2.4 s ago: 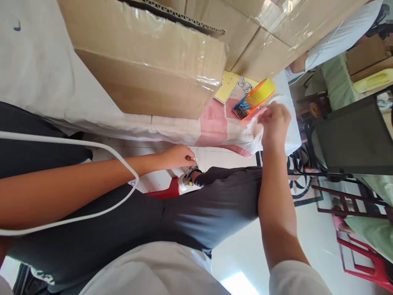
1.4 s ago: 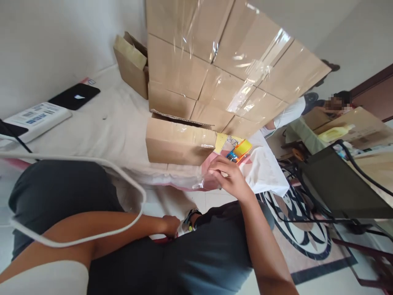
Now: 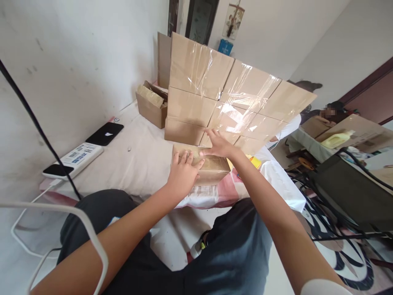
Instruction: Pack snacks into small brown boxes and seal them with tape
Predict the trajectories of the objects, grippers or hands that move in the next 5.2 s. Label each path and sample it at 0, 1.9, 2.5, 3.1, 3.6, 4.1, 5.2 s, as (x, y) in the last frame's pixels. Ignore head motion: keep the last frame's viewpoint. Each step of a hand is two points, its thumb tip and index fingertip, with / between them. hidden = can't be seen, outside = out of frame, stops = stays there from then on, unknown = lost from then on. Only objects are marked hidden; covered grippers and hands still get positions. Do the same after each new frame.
small brown taped box: (200, 162) (193, 167) (195, 163) (195, 163) (197, 164) hidden (201, 161)
small white sticker label: hidden hidden hidden hidden (244, 155) (245, 154) (223, 180)
strip of clear tape: (198, 153) (211, 160) stops
left hand: (197, 173)/(202, 160) (192, 178)/(207, 167) (195, 176)/(210, 162) stops
right hand: (201, 150)/(204, 136) (250, 161)/(248, 161) (244, 159)/(242, 157) (248, 153)/(246, 154) (246, 155)/(244, 154) (244, 153)/(244, 154) (228, 185)/(226, 182)

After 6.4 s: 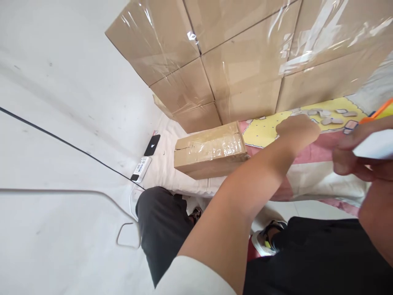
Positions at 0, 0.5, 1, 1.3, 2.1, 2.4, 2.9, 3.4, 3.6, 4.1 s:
small brown taped box: (210, 151) (210, 151) (209, 140) (206, 141) (207, 140) (206, 140) (206, 141) (205, 142) (204, 141) (201, 143)
small white sticker label: hidden (287, 133) (246, 141) (234, 144) (233, 143) (232, 144) (232, 144) (232, 145) (232, 146) hidden

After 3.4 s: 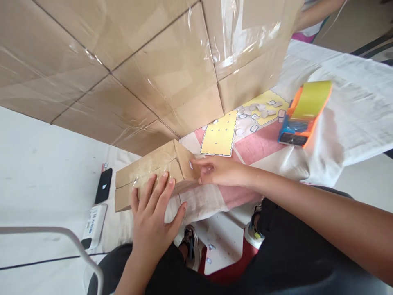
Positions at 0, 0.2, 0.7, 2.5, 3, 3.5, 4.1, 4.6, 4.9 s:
small brown taped box: (158, 174) (158, 172) (160, 172) hidden (309, 48) stops
left hand: (181, 200)/(176, 179) (181, 199)/(176, 180) (179, 200)/(175, 182) (220, 208)/(226, 189) (220, 205)/(225, 190) (219, 207)/(225, 188) (173, 210)/(174, 209) (75, 145)/(85, 144) (103, 142)/(101, 141)
right hand: (200, 183)/(189, 161) (200, 179)/(189, 163) (199, 188)/(190, 159) (149, 205)/(151, 195) (153, 187)/(157, 189) (209, 133)/(211, 132) (128, 174)/(134, 171) (109, 143)/(112, 133) (107, 137)/(114, 127)

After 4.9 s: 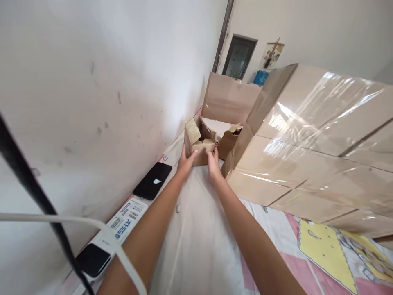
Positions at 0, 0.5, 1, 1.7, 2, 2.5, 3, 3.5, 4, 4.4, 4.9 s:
small brown box with yellowish taped flaps: (200, 142) (178, 161) (278, 256) (316, 288) outside outside outside (320, 283) (313, 266) (311, 270) outside
purple soft packet: hidden hidden hidden hidden hidden (223, 168) (223, 168) (223, 168) (208, 153) (200, 157) hidden
left hand: (196, 153)/(187, 146) (150, 161)/(160, 175) (213, 201)/(208, 195) outside outside outside (292, 278)/(275, 248) (249, 234)/(231, 238) (213, 170)/(206, 152) (196, 167)/(183, 154) unknown
right hand: (206, 153)/(211, 149) (192, 190)/(192, 169) outside outside outside outside outside outside/(357, 260) outside/(352, 264) outside/(346, 289) outside

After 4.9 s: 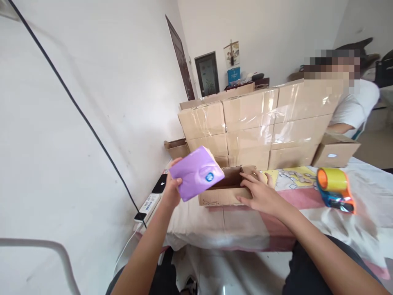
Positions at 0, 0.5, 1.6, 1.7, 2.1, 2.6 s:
purple soft packet: (196, 173) (216, 175) (215, 180) (215, 179) (215, 185) (218, 185)
left hand: (183, 176)/(182, 164) (219, 192)/(201, 183) (204, 186)/(207, 179) (201, 182)/(205, 177) (201, 183)/(203, 178) (186, 178)/(190, 178)
right hand: (239, 197)/(243, 191) (229, 191)/(233, 166) (223, 192)/(209, 169) (222, 189)/(210, 172) (220, 190)/(213, 182) (263, 167)/(258, 158)

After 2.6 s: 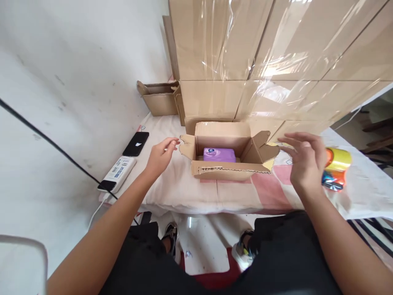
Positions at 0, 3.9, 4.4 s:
left hand: (176, 141)/(181, 141) (290, 253)/(284, 255) (277, 245)/(271, 246)

